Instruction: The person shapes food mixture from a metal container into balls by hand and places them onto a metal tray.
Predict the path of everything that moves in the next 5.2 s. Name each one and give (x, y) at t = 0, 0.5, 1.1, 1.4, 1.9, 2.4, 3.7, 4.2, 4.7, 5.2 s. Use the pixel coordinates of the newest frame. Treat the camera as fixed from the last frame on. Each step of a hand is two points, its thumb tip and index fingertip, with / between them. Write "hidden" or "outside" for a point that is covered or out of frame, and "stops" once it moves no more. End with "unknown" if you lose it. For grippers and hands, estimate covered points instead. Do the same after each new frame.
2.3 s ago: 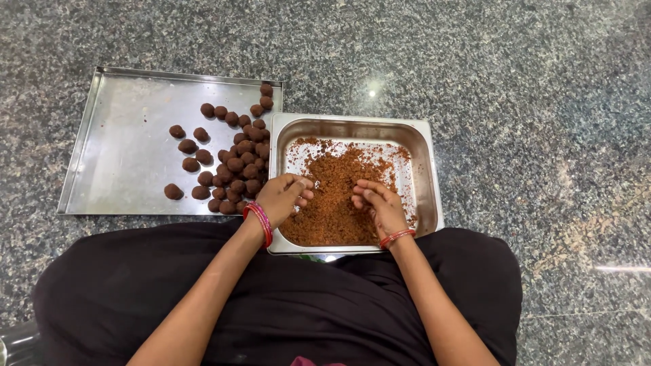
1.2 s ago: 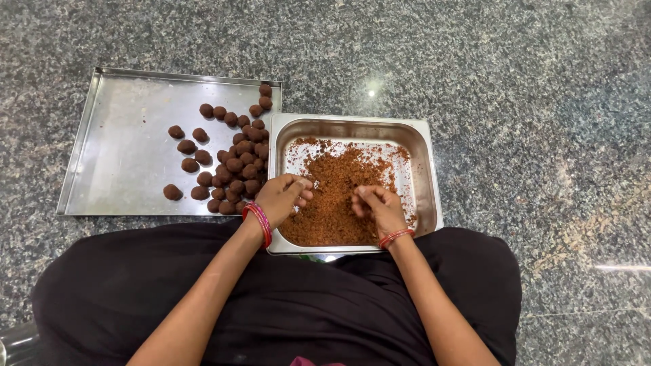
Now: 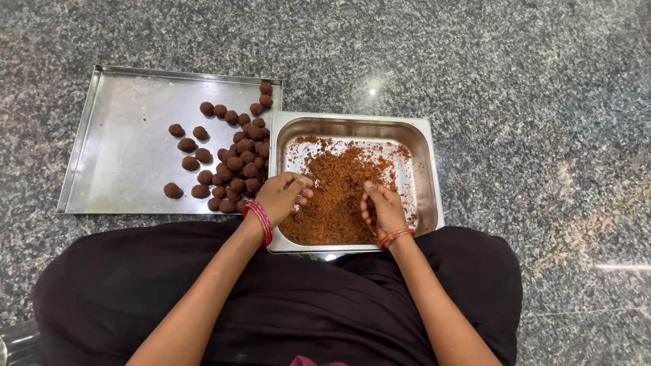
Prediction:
brown food ball: (370, 205) (372, 207) (287, 192) (233, 188) (240, 205) (246, 224) (227, 188) hidden hidden hidden
left hand: (301, 180)/(309, 185) (301, 180)/(309, 185) (232, 120)/(248, 118) (194, 116)/(210, 114) (217, 125)/(232, 123) (228, 132)/(242, 130) (186, 122)/(203, 117) (189, 121)/(205, 116) (320, 186)/(331, 190) (319, 186)/(329, 191)
right hand: (368, 186)/(365, 199) (368, 186)/(368, 199) (269, 201)/(269, 180) (236, 199)/(239, 178) (322, 202)/(339, 175) (263, 207)/(258, 198) (232, 201)/(231, 178) (249, 172)/(253, 163) (321, 227)/(322, 188) (352, 229)/(347, 210)

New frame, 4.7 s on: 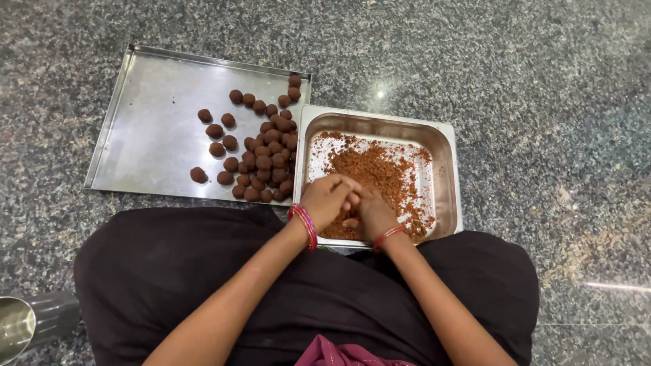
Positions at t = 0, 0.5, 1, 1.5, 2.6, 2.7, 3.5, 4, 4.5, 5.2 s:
right hand: (343, 224)/(345, 186) (371, 229)/(367, 210) (386, 207)/(382, 206) (392, 197)/(392, 199) (379, 227)/(382, 216) (381, 225)/(384, 219) (396, 192)/(393, 193) (411, 177)/(406, 207) (401, 183)/(395, 190) (406, 179)/(402, 205)

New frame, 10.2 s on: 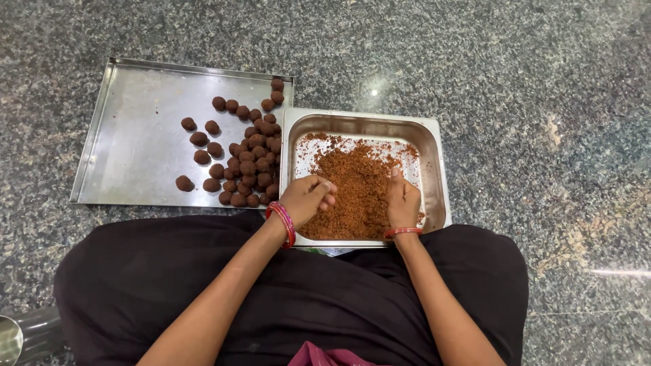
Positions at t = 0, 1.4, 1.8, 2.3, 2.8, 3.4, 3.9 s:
right hand: (395, 172)/(395, 201) (390, 174)/(388, 201) (384, 176)/(374, 194) (382, 176)/(377, 190) (396, 173)/(395, 202) (389, 174)/(388, 199) (378, 178)/(379, 199)

